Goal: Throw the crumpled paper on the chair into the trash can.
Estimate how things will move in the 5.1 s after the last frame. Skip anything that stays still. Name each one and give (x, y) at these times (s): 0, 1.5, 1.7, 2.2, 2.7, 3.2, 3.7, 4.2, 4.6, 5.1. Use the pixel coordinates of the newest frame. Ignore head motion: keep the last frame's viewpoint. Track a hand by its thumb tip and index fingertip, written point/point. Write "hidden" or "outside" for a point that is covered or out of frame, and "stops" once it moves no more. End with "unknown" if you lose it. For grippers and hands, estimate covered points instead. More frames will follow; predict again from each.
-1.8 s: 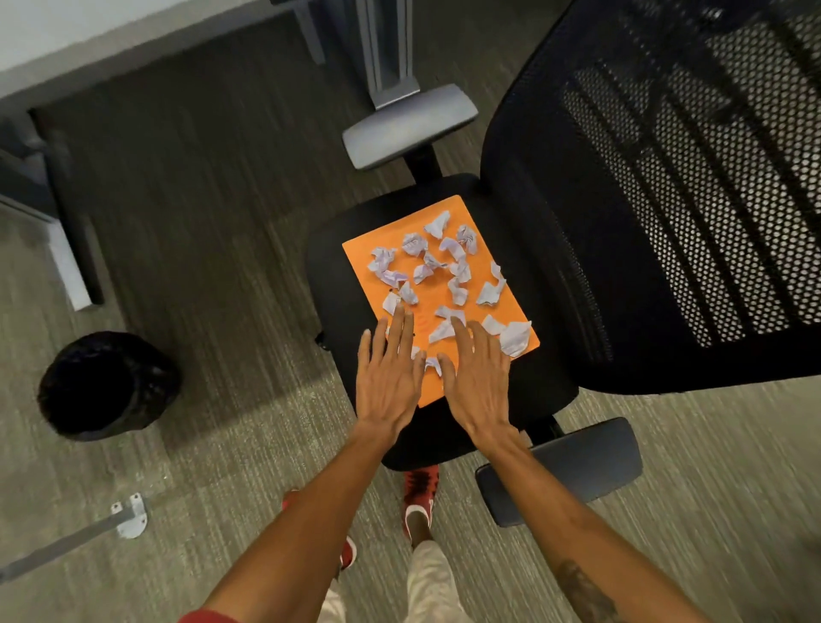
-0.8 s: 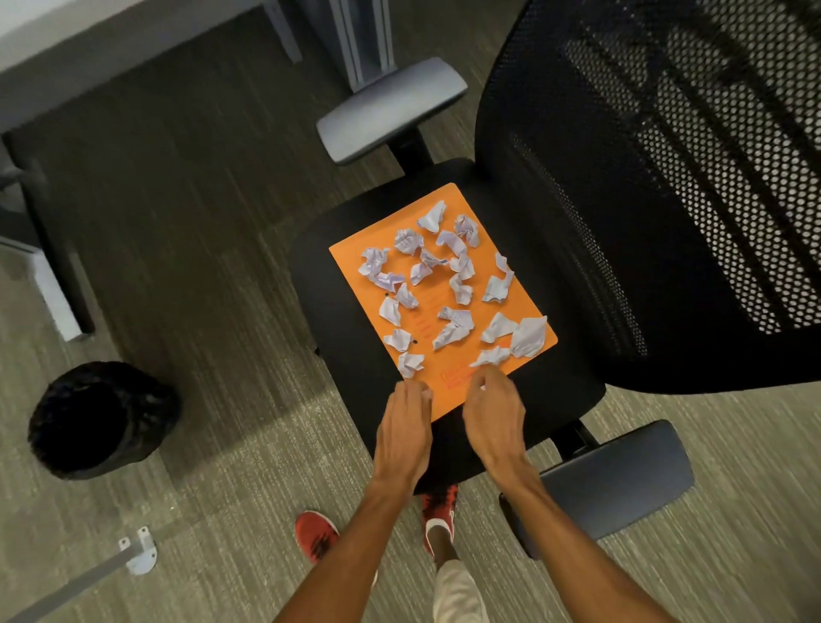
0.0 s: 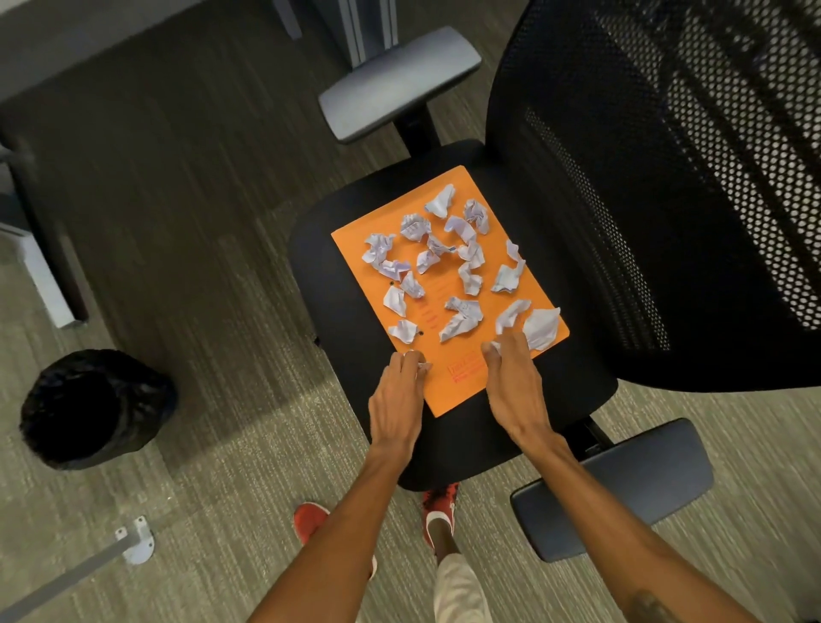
bunch of crumpled white paper: (408, 342) (380, 314) (394, 300) (399, 307) (384, 291) (406, 282) (405, 286) (273, 294) (151, 349) (29, 419)
bunch of crumpled white paper: (493, 347) (461, 330) (457, 320) (457, 333) (435, 321) (447, 313) (442, 327) (356, 315) (237, 335) (106, 378)
left hand: (426, 365)/(419, 366) (383, 311)/(377, 293) (409, 293)/(386, 279) (404, 313)/(393, 312) (389, 291)/(386, 258) (429, 286)/(395, 258) (416, 285)/(406, 288) (272, 291)/(277, 298) (107, 345)/(113, 348) outside
right hand: (486, 343)/(487, 355) (454, 312)/(472, 294) (449, 316)/(469, 291) (453, 338)/(456, 329) (443, 310)/(424, 314) (446, 272)/(439, 305) (433, 281)/(429, 315) (307, 289)/(311, 287) (133, 329)/(123, 326) outside

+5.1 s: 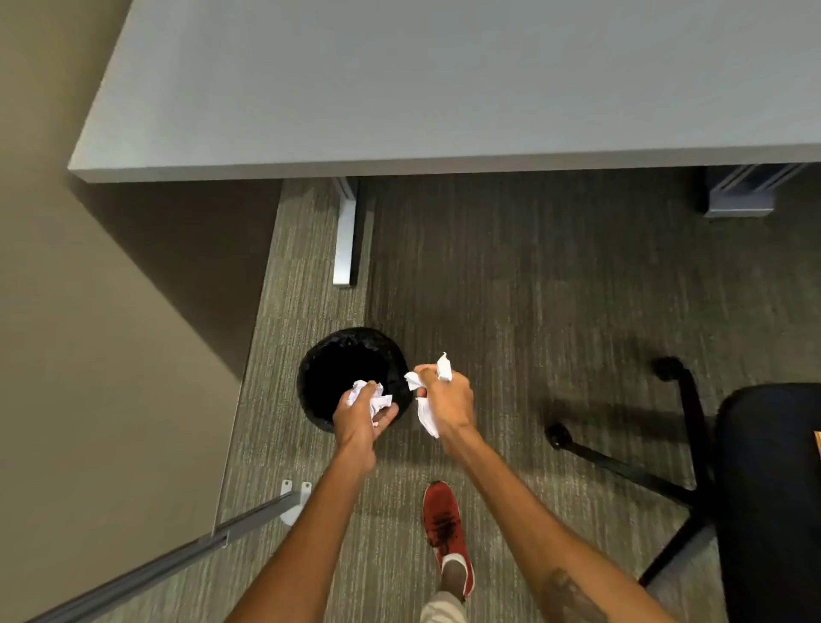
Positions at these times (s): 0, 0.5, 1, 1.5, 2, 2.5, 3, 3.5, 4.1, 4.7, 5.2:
bunch of crumpled white paper: (369, 398) (328, 405) (331, 400) (350, 391) (350, 391) hidden hidden hidden hidden hidden hidden
bunch of crumpled white paper: (427, 392) (371, 395) (355, 392) (363, 385) (363, 385) hidden hidden hidden hidden hidden hidden
left hand: (378, 388)/(377, 389) (310, 384)/(312, 384) (308, 369)/(306, 379) (303, 373)/(308, 381) (316, 384)/(325, 389) (413, 388)/(386, 366) (577, 405)/(545, 358) (781, 455)/(757, 394) outside outside outside
right hand: (424, 374)/(416, 378) (351, 364)/(355, 374) (317, 377)/(330, 370) (327, 379)/(340, 368) (355, 377)/(364, 367) (444, 394)/(451, 354) (613, 408)/(628, 360) outside outside outside outside

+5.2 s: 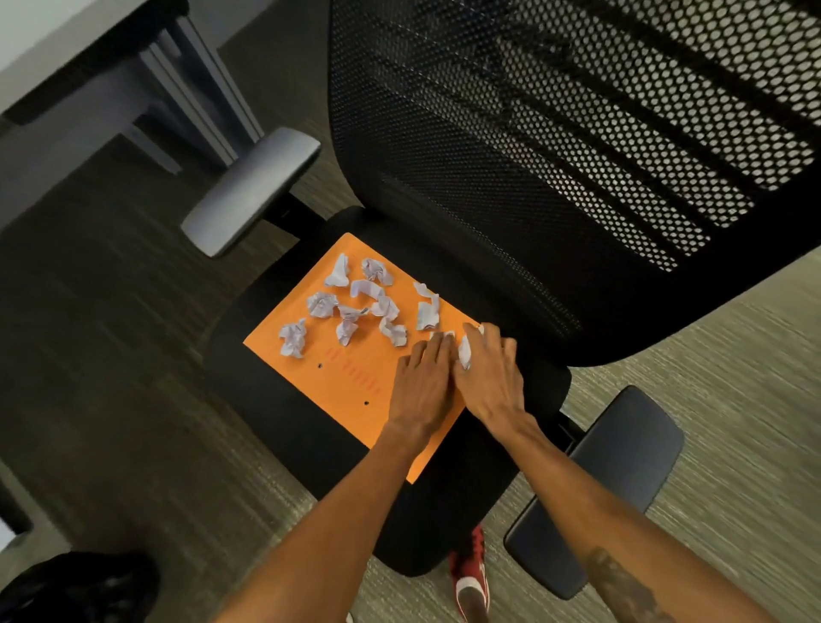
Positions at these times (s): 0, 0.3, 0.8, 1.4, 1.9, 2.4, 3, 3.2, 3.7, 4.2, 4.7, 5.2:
bunch of crumpled white paper: (436, 338) (421, 337) (392, 336) (399, 345) (380, 328) (398, 327) (357, 350) (292, 328) (310, 331) (300, 353) (261, 361) (178, 392)
bunch of crumpled white paper: (467, 348) (469, 359) (458, 339) (430, 333) (442, 316) (423, 321) (402, 325) (386, 326) (349, 328) (354, 345) (336, 332) (225, 382)
left hand: (449, 371)/(447, 333) (438, 369)/(444, 351) (394, 352)/(397, 342) (388, 332)/(382, 342) (388, 315)/(375, 311) (406, 321)/(391, 310) (360, 331)/(357, 336) (310, 338)/(300, 306) (314, 337)/(297, 328) (297, 349)/(304, 349) (241, 355)/(244, 376) (147, 379)/(169, 389)
right hand: (455, 359)/(471, 325) (463, 360)/(469, 339) (443, 334)/(447, 328) (428, 335)/(430, 337) (431, 311)/(440, 299) (417, 319)/(420, 311) (390, 315)/(391, 316) (373, 327)/(351, 291) (339, 352)/(341, 326) (337, 337)/(345, 352) (324, 324)/(327, 348) (211, 346)/(206, 359)

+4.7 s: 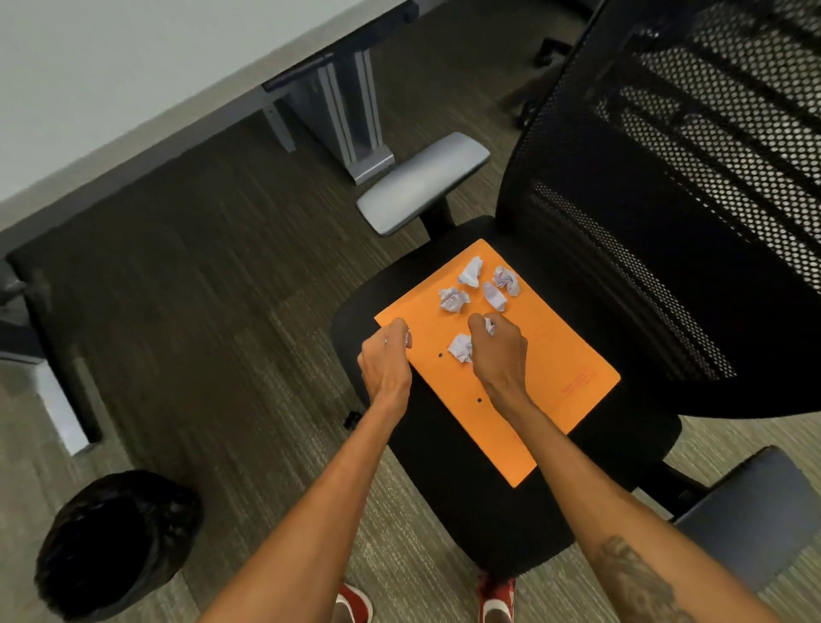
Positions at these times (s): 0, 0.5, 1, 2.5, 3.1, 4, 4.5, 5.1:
bunch of crumpled white paper: (407, 338) (355, 341) (268, 368) (101, 578) (114, 578) (136, 535) stops
bunch of crumpled white paper: (488, 328) (419, 339) (319, 358) (148, 527) (141, 534) (143, 524) stops
left hand: (404, 328)/(402, 347) (321, 330)/(337, 343) (176, 373)/(198, 379) outside outside outside outside outside
right hand: (477, 318)/(480, 340) (382, 314)/(381, 324) (217, 352)/(211, 363) outside outside outside outside outside

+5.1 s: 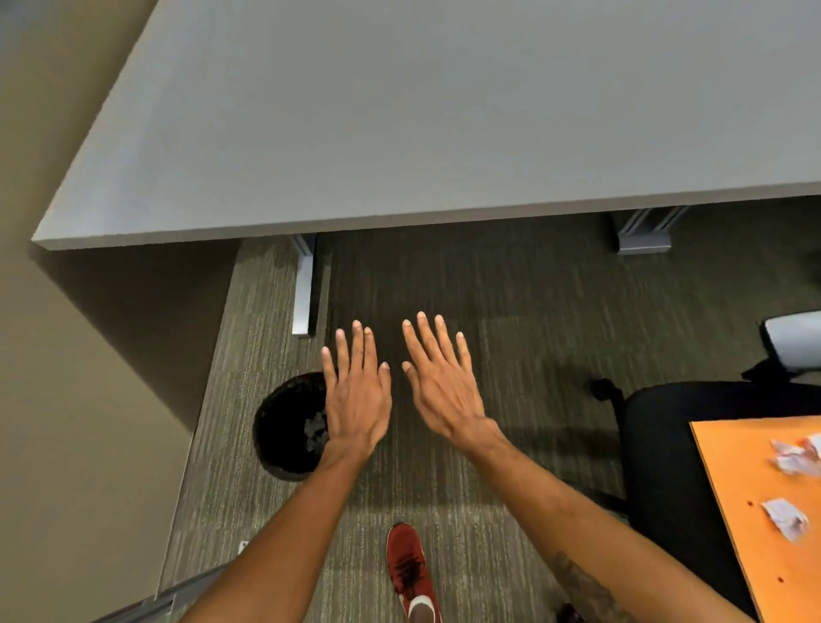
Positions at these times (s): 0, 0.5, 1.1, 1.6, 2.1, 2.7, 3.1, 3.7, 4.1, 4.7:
bunch of crumpled white paper: (792, 459) (792, 459) (792, 459) (792, 459) (793, 460) hidden hidden (804, 444) (799, 457) (789, 443)
bunch of crumpled white paper: hidden outside outside outside outside (791, 527) outside outside (820, 513) outside
left hand: (381, 362)/(363, 330) (557, 368)/(540, 326) (775, 450)/(757, 397) outside (791, 491)/outside (802, 496)/(801, 486) (814, 472)/(817, 462) outside outside/(816, 467) outside
right hand: (412, 363)/(413, 322) (583, 369)/(597, 325) (804, 455)/outside outside (802, 516)/(820, 491) (809, 531)/(804, 522) outside outside outside outside

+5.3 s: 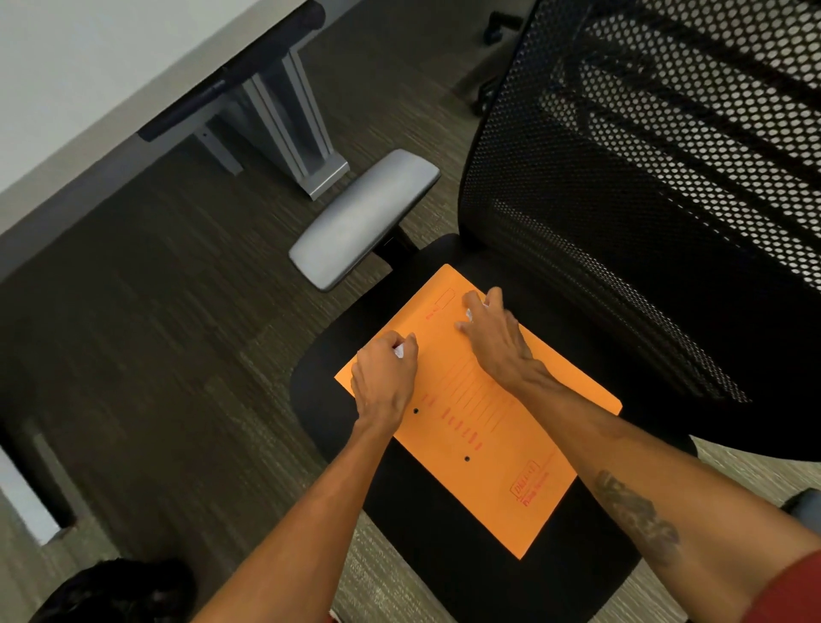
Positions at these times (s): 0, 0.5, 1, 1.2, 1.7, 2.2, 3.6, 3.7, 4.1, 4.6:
bunch of crumpled white paper: (399, 351) (392, 357) (338, 369) (295, 374) (174, 435) (71, 537) outside stops
bunch of crumpled white paper: (470, 315) (459, 332) (388, 338) (340, 349) (203, 403) (100, 498) outside stops
left hand: (409, 334)/(407, 357) (398, 351)/(385, 374) (304, 377)/(298, 404) (233, 392)/(236, 419) (28, 487)/(55, 509) outside outside outside outside outside
right hand: (463, 324)/(468, 306) (451, 337)/(454, 336) (345, 360)/(350, 354) (273, 382)/(282, 378) (58, 476)/(79, 467) outside outside outside outside outside

